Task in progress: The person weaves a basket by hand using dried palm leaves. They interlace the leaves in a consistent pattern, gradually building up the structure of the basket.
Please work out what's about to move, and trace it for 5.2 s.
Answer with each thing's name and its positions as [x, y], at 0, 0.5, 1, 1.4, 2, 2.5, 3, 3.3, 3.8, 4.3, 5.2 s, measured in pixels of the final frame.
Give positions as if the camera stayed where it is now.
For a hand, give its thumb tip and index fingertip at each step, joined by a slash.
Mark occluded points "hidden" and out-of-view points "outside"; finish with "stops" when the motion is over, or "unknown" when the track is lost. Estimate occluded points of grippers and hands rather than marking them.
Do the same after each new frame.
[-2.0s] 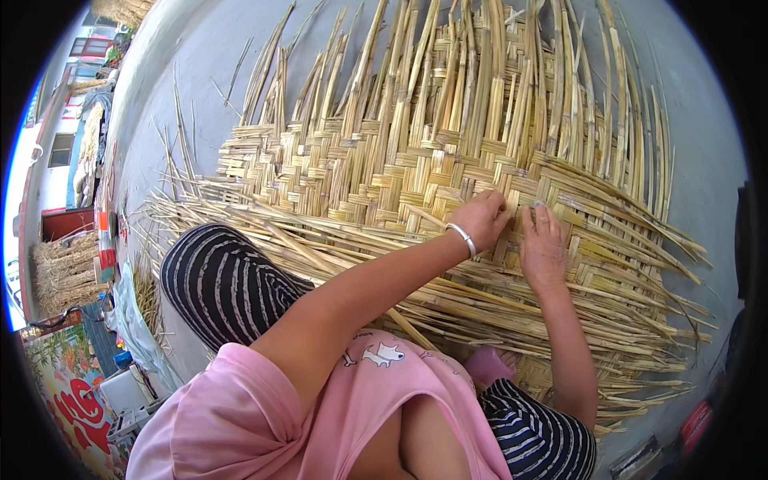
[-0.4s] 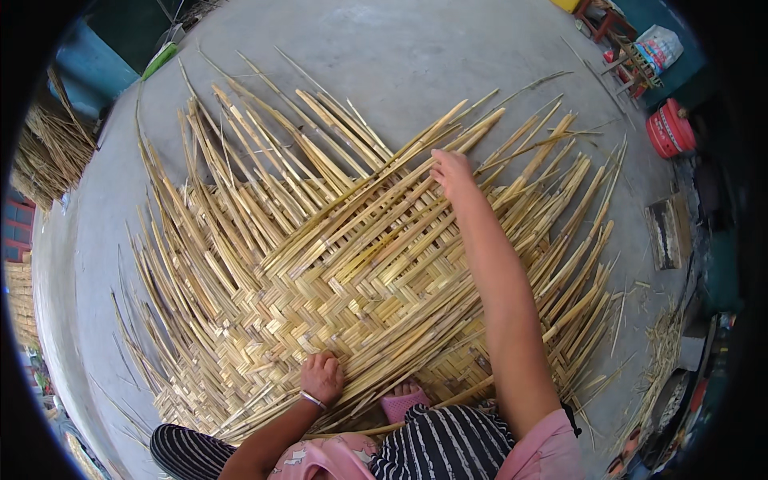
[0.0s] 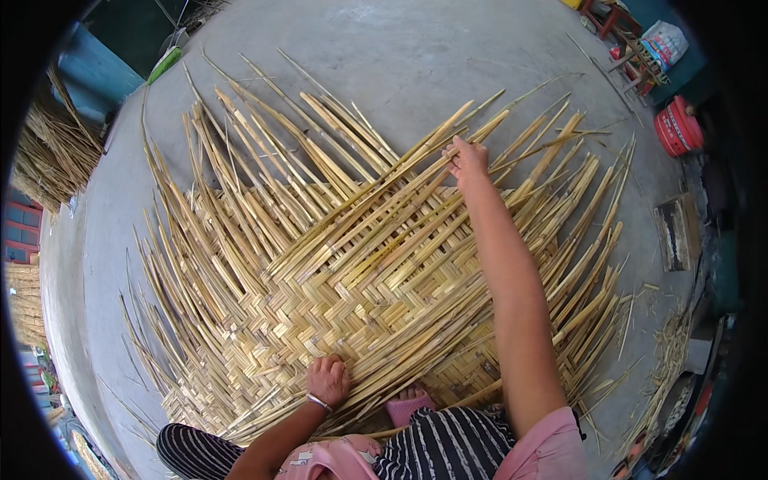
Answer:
thin greenish-yellow reed strip: [442, 158] [516, 109] [583, 128] outside [242, 194] [227, 239] [209, 275] [357, 228] [368, 229] [366, 225] [220, 298]
left hand: [344, 371]/[342, 366] [346, 368]/[342, 365] [385, 286]/[382, 277] [512, 140]/[539, 101] [431, 139]/[414, 132] [384, 206]/[361, 205] [361, 233]/[342, 237] [346, 234]/[337, 239] [355, 231]/[355, 232] [360, 246]/[348, 235] [358, 253]/[342, 252]
right hand: [456, 137]/[456, 140] [560, 78]/[552, 75] [611, 114]/[604, 104] [535, 137]/[536, 117] [455, 150]/[453, 142] [409, 212]/[413, 204] [388, 228]/[399, 237] [369, 238]/[384, 243] [376, 238]/[394, 242] [381, 233]/[388, 226] [385, 252]/[390, 247]

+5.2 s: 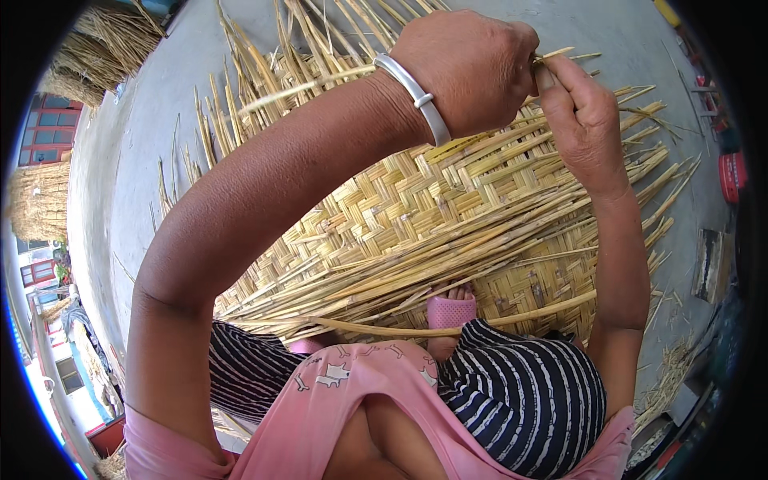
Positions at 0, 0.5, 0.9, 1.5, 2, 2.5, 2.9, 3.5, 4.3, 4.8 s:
thin greenish-yellow reed strip: [342, 76] [393, 106] [420, 125] [484, 115] [485, 126] [461, 133] [453, 156] [436, 158] [434, 132] [398, 142]
left hand: [516, 65]/[499, 62] [471, 45]/[461, 50] [464, 268]/[459, 260] [440, 203]/[432, 179] [431, 210]/[432, 221] [435, 204]/[432, 209] [432, 216]/[423, 215] [421, 211]/[418, 211] [419, 209]/[422, 217] [395, 203]/[396, 211]
right hand: [541, 72]/[539, 76] [589, 43]/[584, 32] [507, 102]/[526, 81] [473, 139]/[464, 140] [484, 134]/[478, 134] [447, 164]/[450, 168] [438, 179]/[445, 182] [437, 175]/[432, 169] [418, 155]/[420, 154] [387, 183]/[390, 180]

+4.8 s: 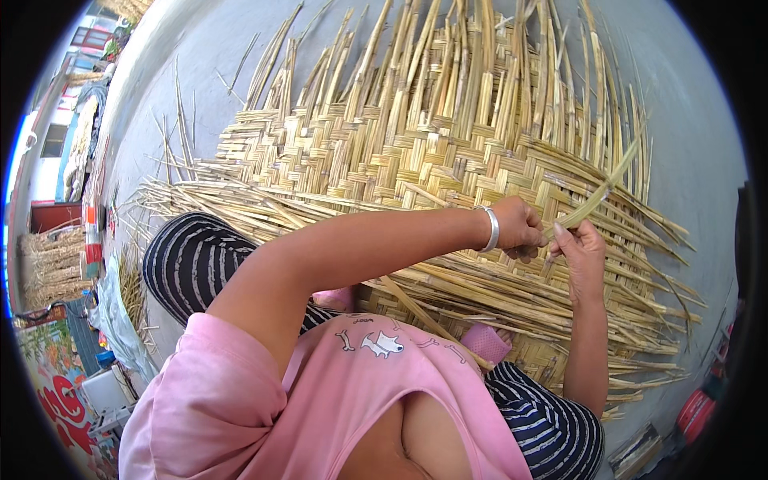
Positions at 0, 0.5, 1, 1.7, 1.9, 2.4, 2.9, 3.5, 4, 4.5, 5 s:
thin greenish-yellow reed strip: [588, 206] [584, 41] [458, 54] [461, 69] [462, 70] [460, 70] [441, 69] [439, 64] [439, 65] [439, 72] [441, 73]
left hand: [544, 241]/[537, 246] [516, 119]/[511, 127] [422, 157]/[421, 149] [420, 182]/[425, 160] stops
right hand: [557, 225]/[557, 224] [530, 86]/[525, 81] [433, 121]/[433, 122] [438, 110]/[439, 110] [438, 111]/[440, 111] [437, 117]/[440, 118] [427, 124]/[438, 130] [432, 119]/[444, 125] stops

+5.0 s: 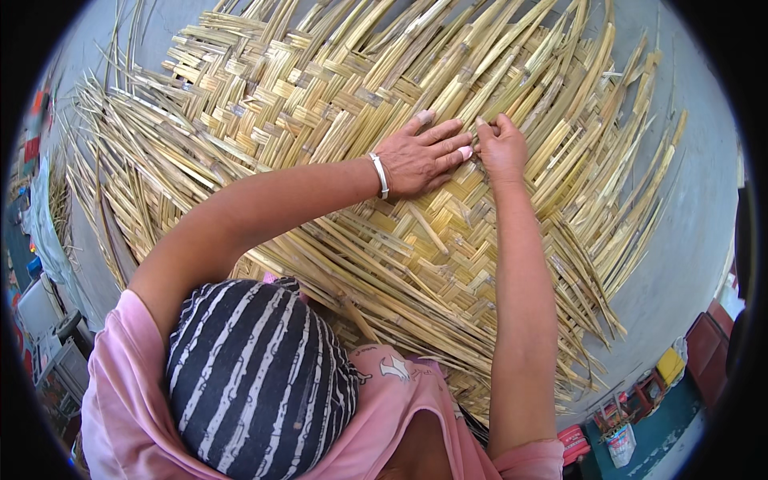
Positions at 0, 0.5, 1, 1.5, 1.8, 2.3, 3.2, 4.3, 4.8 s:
thin greenish-yellow reed strip: [523, 86] [525, 89] [507, 100] hidden hidden hidden hidden hidden hidden
left hand: [450, 177]/[469, 150] [451, 176]/[469, 149] [454, 177]/[472, 152] [378, 292]/[385, 261] [333, 313]/[377, 279] [328, 268]/[365, 260] [426, 241]/[444, 219] unknown
right hand: [478, 120]/[485, 132] [479, 129]/[497, 122] [473, 167]/[478, 140] [515, 344]/[521, 322] [488, 337]/[504, 320] [461, 364]/[469, 356] [491, 346]/[503, 337] [528, 330]/[533, 325] [531, 323]/[538, 315]

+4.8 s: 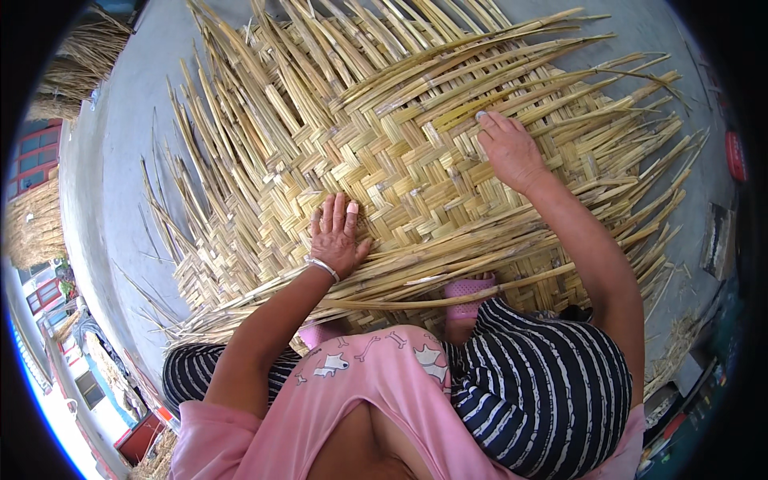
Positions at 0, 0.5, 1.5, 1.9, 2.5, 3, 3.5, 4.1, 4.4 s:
bunch of long dried reed strips: [444, 67] [444, 67] [480, 57] [505, 59] [523, 74] stops
right hand: [491, 145]/[484, 132] [482, 124]/[473, 110] [502, 77]/[499, 77] [510, 68]/[502, 71] [518, 56]/[500, 54] [440, 138]/[437, 118] [438, 141]/[437, 114] [451, 127]/[462, 102] [464, 117]/[462, 104]

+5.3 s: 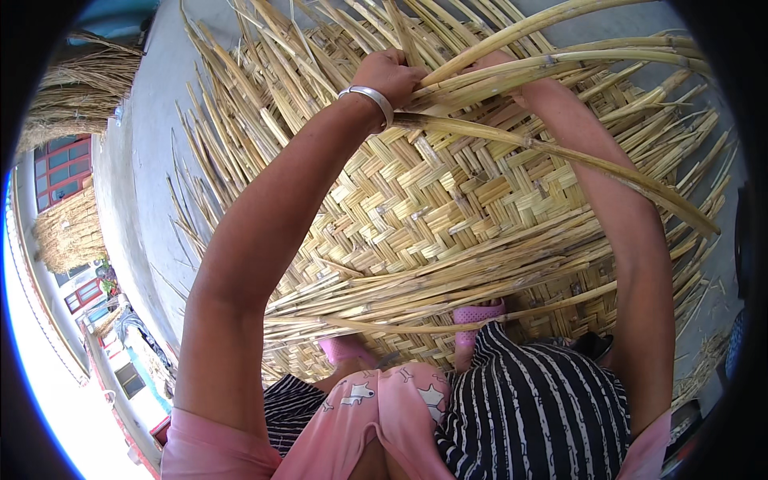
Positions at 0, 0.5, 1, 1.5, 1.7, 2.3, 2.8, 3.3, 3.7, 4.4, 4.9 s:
bunch of long dried reed strips: [528, 78] [530, 81] [538, 79] [531, 57] [526, 57] [552, 106] [538, 85] [533, 96] [540, 97] [552, 60] [542, 54]
left hand: [430, 72]/[424, 72] [431, 74]/[424, 74] [439, 77]/[434, 76] [439, 82]/[442, 83] [440, 78]/[440, 81] [448, 100]/[440, 94] [418, 80]/[410, 80] [417, 80]/[409, 85] [414, 76]/[407, 83] [436, 78]/[432, 72] [443, 80]/[437, 76]
right hand: [465, 69]/[457, 72] [461, 77]/[455, 75] [464, 72]/[448, 56] [521, 67]/[516, 55] [526, 75]/[519, 63] [447, 55]/[447, 35] [446, 71]/[457, 66] [451, 71]/[457, 60] [452, 72]/[459, 64] [447, 71]/[439, 60] [489, 52]/[481, 43]

